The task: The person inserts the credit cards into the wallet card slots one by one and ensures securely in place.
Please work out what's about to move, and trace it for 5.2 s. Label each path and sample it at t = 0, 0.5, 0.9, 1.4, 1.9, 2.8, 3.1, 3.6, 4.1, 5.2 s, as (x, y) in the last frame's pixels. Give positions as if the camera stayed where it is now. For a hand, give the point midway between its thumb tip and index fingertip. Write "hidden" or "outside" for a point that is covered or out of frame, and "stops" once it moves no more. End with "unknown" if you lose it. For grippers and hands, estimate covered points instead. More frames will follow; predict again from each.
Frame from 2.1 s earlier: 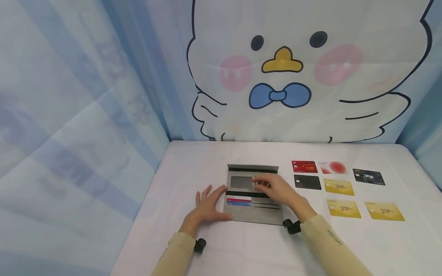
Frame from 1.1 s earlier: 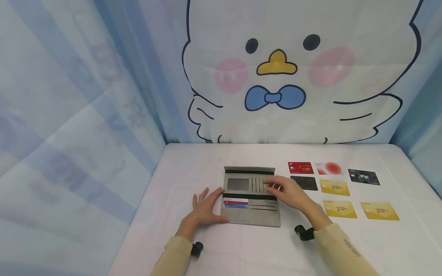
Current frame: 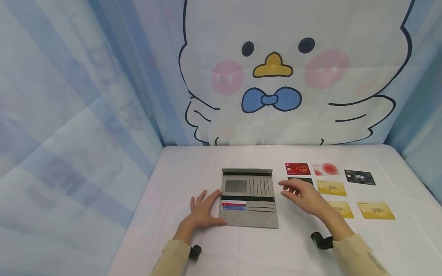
right hand: (281, 188) (289, 188) (293, 189) (301, 190) (306, 191) (317, 193) (321, 194) (324, 198) (325, 203) (334, 207)

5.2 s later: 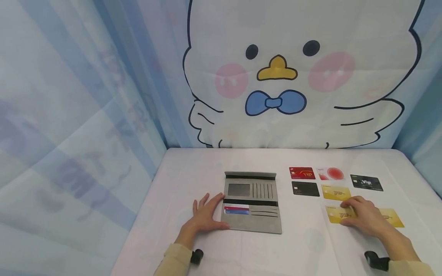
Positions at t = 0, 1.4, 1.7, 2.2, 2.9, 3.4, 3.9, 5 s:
gold VIP card: (342, 215) (344, 215) (343, 214) (337, 211) (329, 206) (323, 203) (317, 200) (295, 196)
right hand: (340, 213) (343, 207) (344, 206) (338, 201) (330, 198) (324, 196) (317, 194) (296, 190)

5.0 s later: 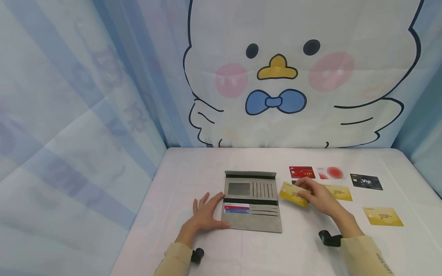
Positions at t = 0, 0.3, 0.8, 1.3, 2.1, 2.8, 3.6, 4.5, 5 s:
gold VIP card: (295, 195) (288, 194) (279, 195) (271, 198) (265, 206) (265, 207) (264, 207) stops
right hand: (296, 189) (289, 188) (279, 188) (272, 192) (266, 199) (265, 200) (265, 200) (266, 202) (266, 206)

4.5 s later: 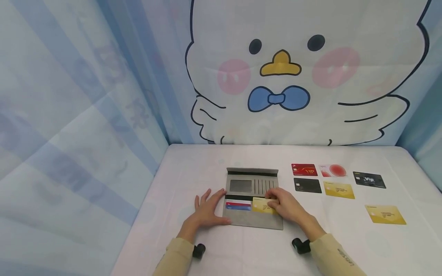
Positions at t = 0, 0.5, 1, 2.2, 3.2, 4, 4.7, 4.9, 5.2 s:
right hand: (267, 200) (267, 203) (266, 206) (268, 208) (258, 207) (259, 207) (262, 209) (265, 207) (269, 204)

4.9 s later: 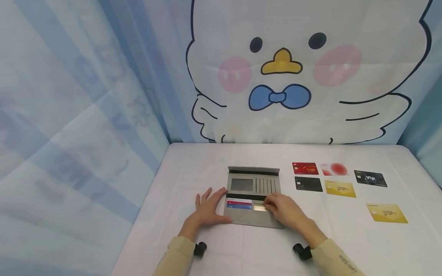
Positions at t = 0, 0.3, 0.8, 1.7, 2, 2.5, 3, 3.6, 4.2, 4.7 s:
right hand: (266, 206) (270, 202) (273, 205) (274, 214) (275, 211) (280, 209) (285, 207) (295, 198) (303, 190) (307, 184)

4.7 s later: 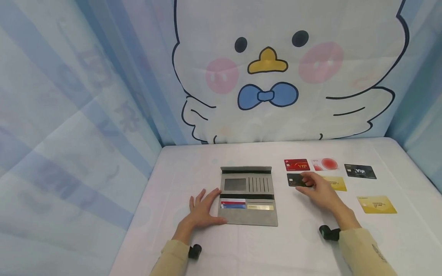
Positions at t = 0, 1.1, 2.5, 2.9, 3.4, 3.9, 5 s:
plain black chip card: (300, 180) (301, 180) (301, 179) (302, 179) (302, 180) (298, 178) (282, 182)
right hand: (299, 181) (303, 178) (302, 179) (301, 177) (302, 176) (298, 174) (283, 176)

